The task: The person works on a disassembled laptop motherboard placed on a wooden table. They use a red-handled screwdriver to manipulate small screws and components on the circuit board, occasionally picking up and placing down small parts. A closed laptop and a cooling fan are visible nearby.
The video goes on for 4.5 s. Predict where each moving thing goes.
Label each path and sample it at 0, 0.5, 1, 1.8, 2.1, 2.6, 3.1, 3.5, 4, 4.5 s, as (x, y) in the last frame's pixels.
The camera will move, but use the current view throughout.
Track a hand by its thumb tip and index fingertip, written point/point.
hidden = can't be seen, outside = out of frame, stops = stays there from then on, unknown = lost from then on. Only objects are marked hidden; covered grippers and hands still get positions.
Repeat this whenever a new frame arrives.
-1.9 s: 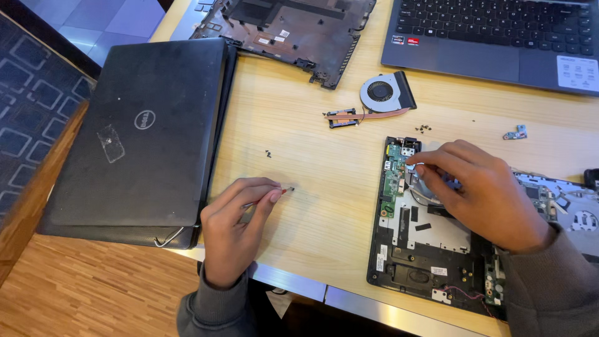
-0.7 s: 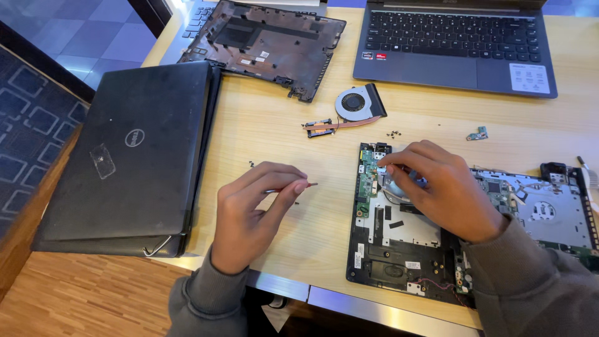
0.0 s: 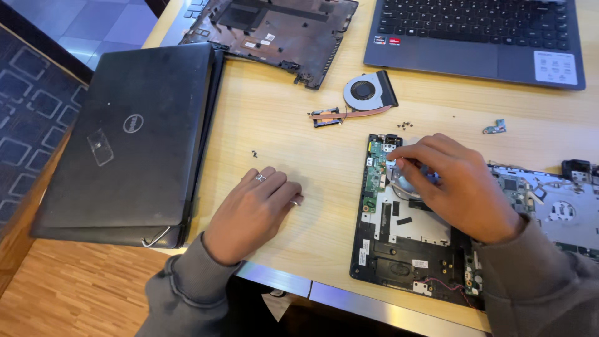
red-handled screwdriver: (284, 197) (323, 181) (366, 163) (365, 167) (362, 168) (359, 166) (370, 143) (371, 144) hidden hidden
left hand: (290, 194)/(293, 198) (328, 181)/(324, 183) (385, 161)/(381, 162) (392, 170)/(385, 170) (388, 173)/(380, 172) (379, 166)/(379, 167) (378, 148)/(407, 138) (389, 149)/(392, 150) (396, 167)/(396, 159) (401, 178)/(400, 164)
right hand: (398, 166)/(392, 156) (405, 158)/(397, 152) (408, 156)/(404, 148) (397, 168)/(396, 156) (395, 171)/(393, 162) (400, 171)/(393, 162) (397, 175)/(385, 160) (397, 175)/(389, 165) (401, 173)/(403, 174) (421, 174)/(422, 173)

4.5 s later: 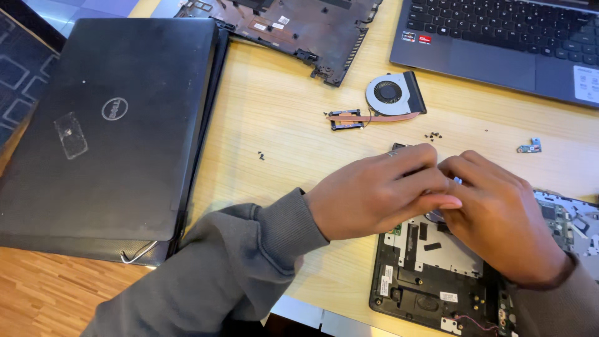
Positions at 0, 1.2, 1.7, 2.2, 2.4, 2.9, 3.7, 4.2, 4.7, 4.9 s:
red-handled screwdriver: hidden hidden hidden hidden hidden (383, 144) (401, 150) (402, 153) (407, 157) (405, 159)
right hand: (446, 192)/(449, 191) (297, 170)/(302, 165) (256, 164)/(247, 160) (285, 154)/(283, 151) (356, 161)/(349, 166) (454, 205)/(455, 197) (423, 191)/(412, 181) (418, 186)/(420, 178) (418, 184)/(419, 179) (420, 181)/(421, 177)

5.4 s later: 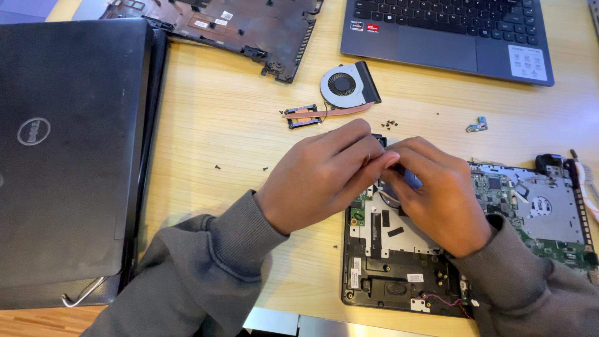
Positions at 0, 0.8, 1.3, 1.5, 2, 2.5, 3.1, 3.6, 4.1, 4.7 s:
left hand: (391, 161)/(376, 159) (388, 162)/(380, 156) (392, 153)/(386, 153) (386, 150)/(385, 146) (403, 151)/(393, 150) (404, 157)/(391, 155) (405, 160)/(392, 157) stops
right hand: (385, 165)/(383, 166) (378, 173)/(375, 165) (383, 165)/(384, 161) (395, 156)/(388, 155) (398, 155)/(394, 152) (397, 154)/(393, 154) (396, 156)/(394, 155) (394, 159)/(391, 156) stops

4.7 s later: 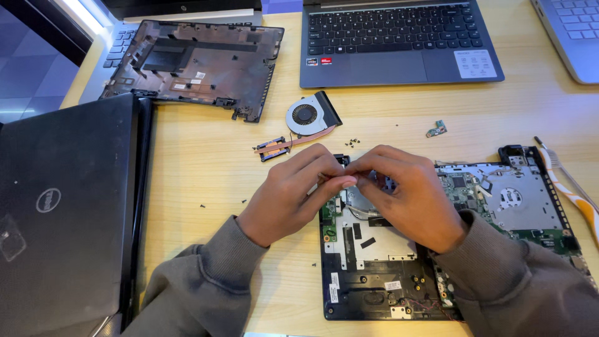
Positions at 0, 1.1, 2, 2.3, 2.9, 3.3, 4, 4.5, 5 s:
red-handled screwdriver: (318, 185) (310, 176) hidden hidden (298, 178) (298, 183) (302, 185) (299, 179) (298, 177)
left hand: (349, 182)/(342, 179) (338, 173)/(332, 172) (330, 170)/(322, 171) (331, 172)/(323, 173) (325, 165)/(321, 169) (329, 168)/(329, 169) (333, 183)/(332, 173) (323, 173)/(328, 168) (322, 169)/(327, 165)
right hand: (352, 177)/(347, 174) (343, 192)/(342, 188) (339, 192)/(345, 183) (340, 192)/(343, 182) (347, 185)/(347, 185) (345, 181)/(343, 178) (361, 163)/(354, 171) (367, 161)/(359, 162) (362, 166)/(355, 168)

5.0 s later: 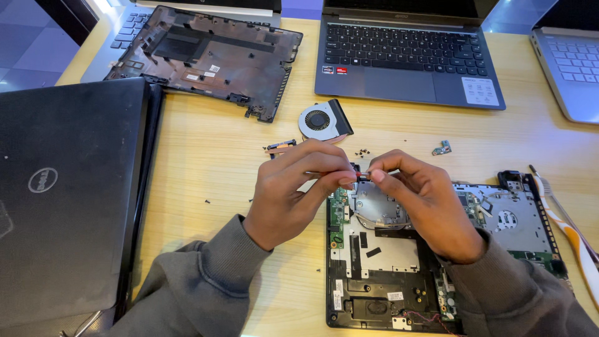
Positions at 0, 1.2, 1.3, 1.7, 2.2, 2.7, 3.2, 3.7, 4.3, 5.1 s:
red-handled screwdriver: (320, 179) (320, 179) (319, 180) (319, 183) (323, 181) (332, 178) (341, 175) (349, 172) (360, 167) (365, 171)
left hand: (347, 173)/(350, 170) (349, 175)/(351, 170) (346, 174)/(349, 169) (349, 175)/(354, 171) (348, 175)/(355, 173) (362, 185)/(351, 182) (361, 181)/(353, 178) (359, 180)/(351, 182) (362, 177)/(361, 168) (338, 182)/(363, 181)
right hand: (375, 175)/(367, 177) (375, 176)/(368, 179) (376, 176)/(369, 177) (374, 179)/(367, 180) (357, 190)/(354, 182) (348, 196)/(350, 187) (350, 195)/(346, 186) (353, 197)/(349, 188) (347, 196)/(351, 187) (354, 191)/(348, 187)

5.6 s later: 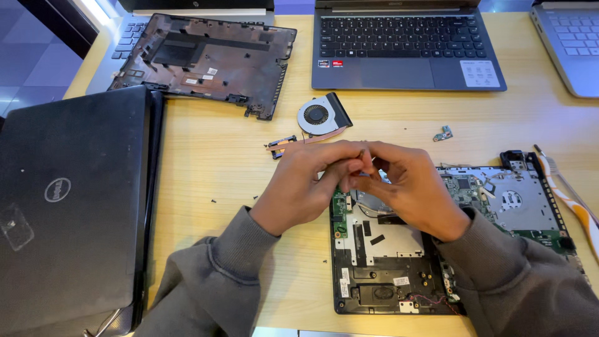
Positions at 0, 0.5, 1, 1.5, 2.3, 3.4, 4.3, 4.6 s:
red-handled screwdriver: (361, 155) (361, 156) (356, 160) (347, 156) hidden hidden (292, 142) (290, 136)
left hand: (357, 161)/(370, 162) (361, 158)/(373, 158) (355, 158)/(358, 163) (348, 157)/(354, 164) (375, 167)/(371, 172) (356, 178)/(353, 184) (298, 132)/(291, 149) (290, 122)/(289, 141)
right hand: (338, 182)/(341, 170) (348, 178)/(364, 174) (346, 177)/(352, 179) (344, 177)/(343, 169) (355, 173)/(370, 183) (342, 191)/(363, 184) (322, 266)/(330, 258) (325, 264)/(338, 267)

